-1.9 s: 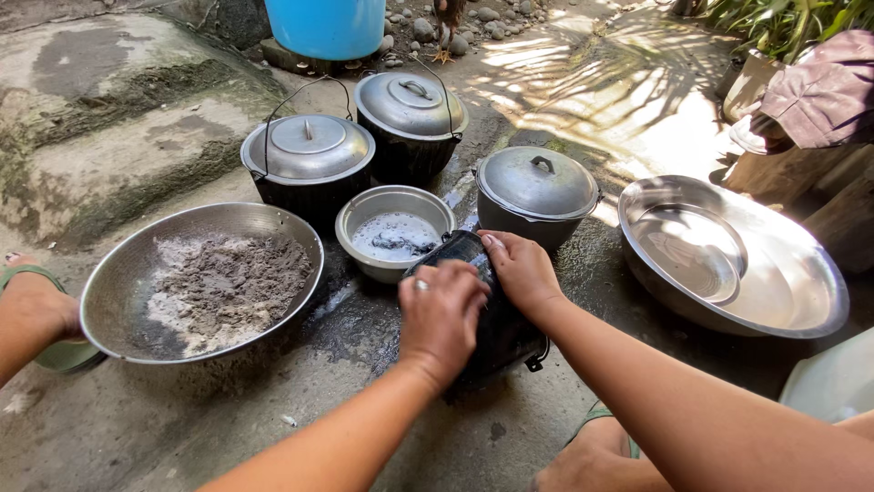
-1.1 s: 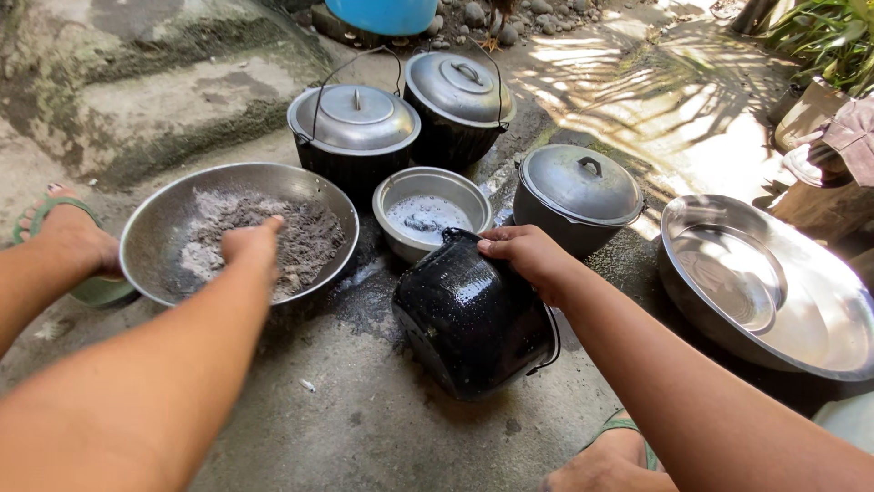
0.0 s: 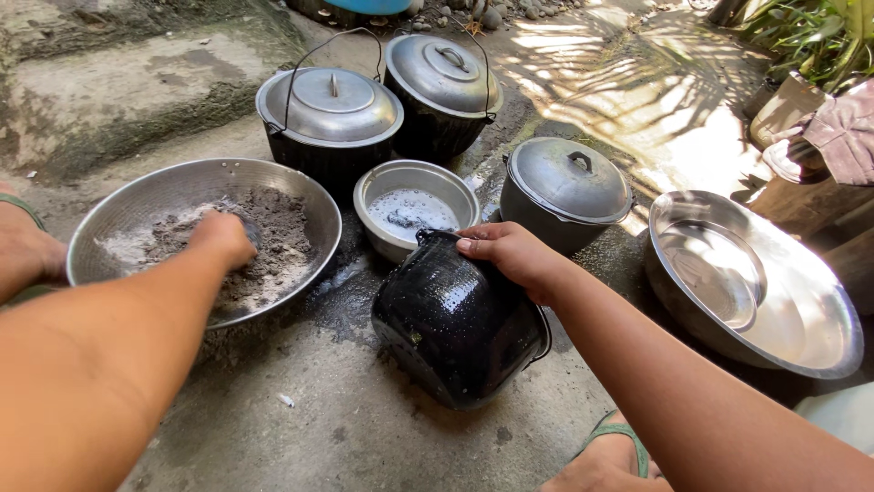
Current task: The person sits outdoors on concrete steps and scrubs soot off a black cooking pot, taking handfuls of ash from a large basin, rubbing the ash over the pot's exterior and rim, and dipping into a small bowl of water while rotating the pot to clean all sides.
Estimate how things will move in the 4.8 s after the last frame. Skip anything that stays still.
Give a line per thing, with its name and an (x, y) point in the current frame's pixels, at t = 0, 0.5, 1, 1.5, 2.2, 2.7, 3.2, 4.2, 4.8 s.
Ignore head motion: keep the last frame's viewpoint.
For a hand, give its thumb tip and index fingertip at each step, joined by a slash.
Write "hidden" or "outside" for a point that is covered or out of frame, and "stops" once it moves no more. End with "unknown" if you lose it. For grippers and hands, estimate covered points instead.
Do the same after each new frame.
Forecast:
soot-blackened lidless cooking pot: (459, 320) (461, 323) (466, 328) (486, 336) (504, 327) stops
wide metal basin of ash: (205, 243) (224, 272) (232, 281) (239, 283) stops
small gray scouring pad: (250, 232) (270, 274) (281, 289) (348, 232) (491, 244) (509, 245) (519, 257) (524, 262) hidden
left hand: (248, 251)/(236, 239) (272, 295)/(260, 264) (281, 311)/(273, 281) (342, 216)/(349, 222) (493, 247)/(480, 242) (514, 251)/(499, 239) (519, 260)/(513, 248) (519, 255)/(515, 247) (526, 262)/(525, 252)
right hand: (462, 245)/(448, 243) (462, 248)/(452, 247) (468, 250)/(456, 248) (502, 260)/(487, 253) (520, 244)/(513, 246) (528, 241)/(523, 247) (533, 239)/(527, 246) (535, 244)/(525, 239) (537, 246)/(527, 240)

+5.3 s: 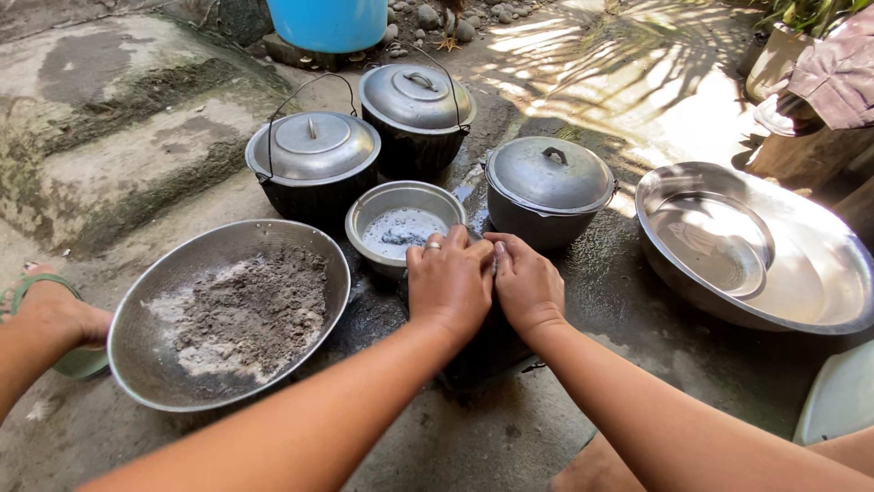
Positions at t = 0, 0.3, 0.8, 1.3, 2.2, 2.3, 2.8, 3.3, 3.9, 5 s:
soot-blackened lidless cooking pot: (481, 317) (468, 316) (465, 314) (464, 311) (467, 311) (464, 310) (466, 309) (465, 312) (481, 320) (506, 305)
left hand: (487, 268)/(487, 260) (454, 231)/(448, 228) (454, 227)/(451, 222) (456, 228)/(454, 225) (456, 241)/(450, 236) (441, 235)/(434, 235) (425, 251)/(420, 254) (426, 265)/(419, 263) (415, 276)/(410, 282) (495, 253)/(490, 249)
right hand: (497, 243)/(487, 236) (492, 247)/(482, 241) (491, 245)/(482, 240) (495, 244)/(486, 239) (495, 243)/(486, 240) (496, 243)/(487, 237) (492, 240)/(485, 235) (494, 252)/(488, 243) (472, 250)/(470, 238) (530, 239)/(520, 245)

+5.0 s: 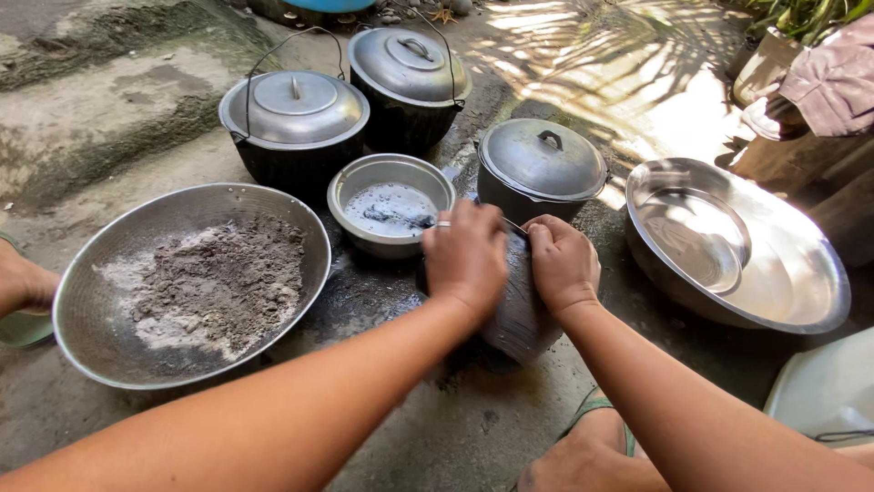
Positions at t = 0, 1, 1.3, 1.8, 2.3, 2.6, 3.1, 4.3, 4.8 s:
left hand: (499, 237)/(494, 232) (502, 215)/(494, 209) (522, 268)/(523, 259) (517, 258)/(520, 253) (518, 230)/(514, 224) (509, 213)/(500, 211) (510, 221)/(504, 216) (432, 234)/(426, 241) (486, 274)/(486, 267)
right hand: (536, 225)/(524, 230) (544, 230)/(533, 239) (540, 232)/(530, 248) (547, 237)/(538, 254) (551, 240)/(540, 260) (556, 242)/(546, 264) (552, 242)/(541, 262) (530, 228)/(526, 252) (533, 224)/(528, 252)

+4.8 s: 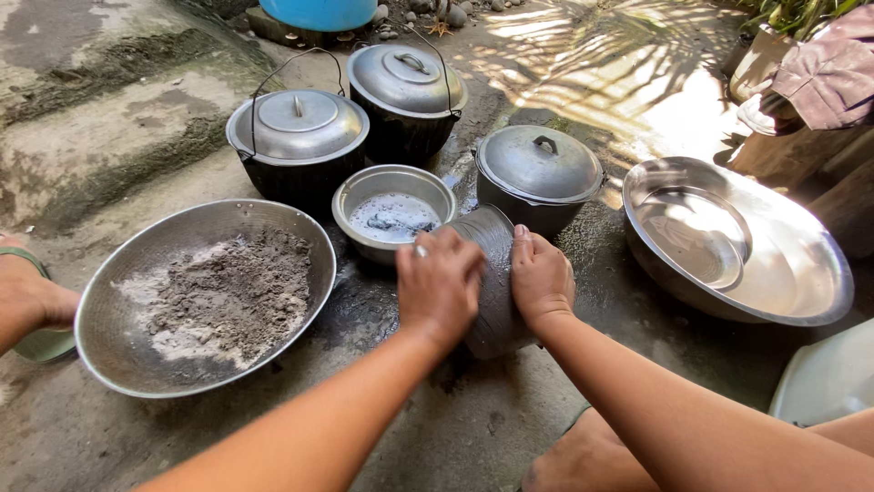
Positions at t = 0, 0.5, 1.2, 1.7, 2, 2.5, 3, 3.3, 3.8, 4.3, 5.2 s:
left hand: (474, 276)/(473, 270) (487, 263)/(484, 259) (507, 280)/(510, 278) (472, 216)/(461, 217) (489, 255)/(485, 248) (500, 237)/(498, 230) (484, 205)/(475, 206) (500, 233)/(493, 228) (502, 256)/(499, 250) (501, 237)/(497, 231) (464, 207)/(456, 210)
right hand: (517, 226)/(515, 254) (521, 228)/(516, 260) (523, 226)/(516, 257) (523, 228)/(514, 253) (524, 228)/(512, 252) (525, 234)/(521, 241) (526, 234)/(518, 217) (524, 233)/(516, 219) (522, 235)/(513, 222) stops

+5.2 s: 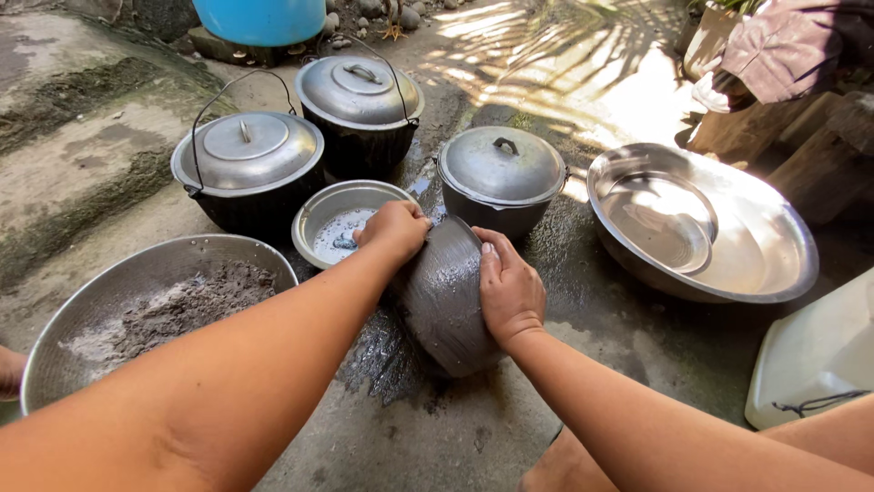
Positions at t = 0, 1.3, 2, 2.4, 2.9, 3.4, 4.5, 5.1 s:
soot-blackened lidless cooking pot: (452, 297) (458, 298) (461, 299) (476, 305) (464, 296) (468, 300) stops
left hand: (433, 220)/(425, 224) (408, 244)/(405, 250) (398, 242)/(393, 250) (413, 257)/(407, 259) (459, 219)/(456, 219) (475, 230)/(471, 227) (484, 237)/(480, 237) (486, 247)/(482, 244)
right hand: (487, 247)/(478, 233) (489, 246)/(482, 234) (495, 237)/(475, 245) (481, 235)/(469, 241) (500, 233)/(498, 246) (500, 232)/(502, 254) (504, 235)/(504, 253) (504, 239)/(504, 257)

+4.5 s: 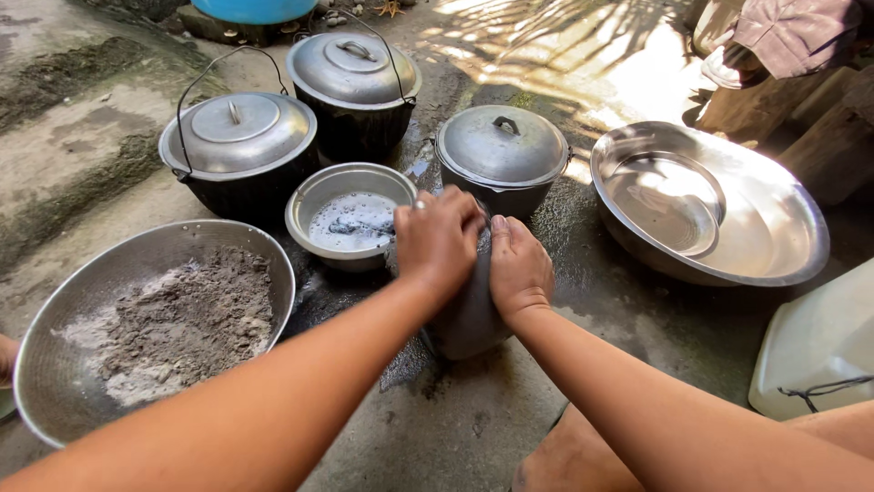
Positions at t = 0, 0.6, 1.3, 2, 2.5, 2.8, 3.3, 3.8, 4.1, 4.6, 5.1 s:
left hand: (477, 222)/(473, 222) (480, 233)/(475, 230) (457, 202)/(453, 203) (455, 199)/(450, 203) (474, 235)/(470, 232) (432, 199)/(426, 204) (464, 217)/(459, 215) (480, 262)/(481, 251) (449, 205)/(445, 209) (451, 239)/(448, 236) (441, 252)/(438, 249)

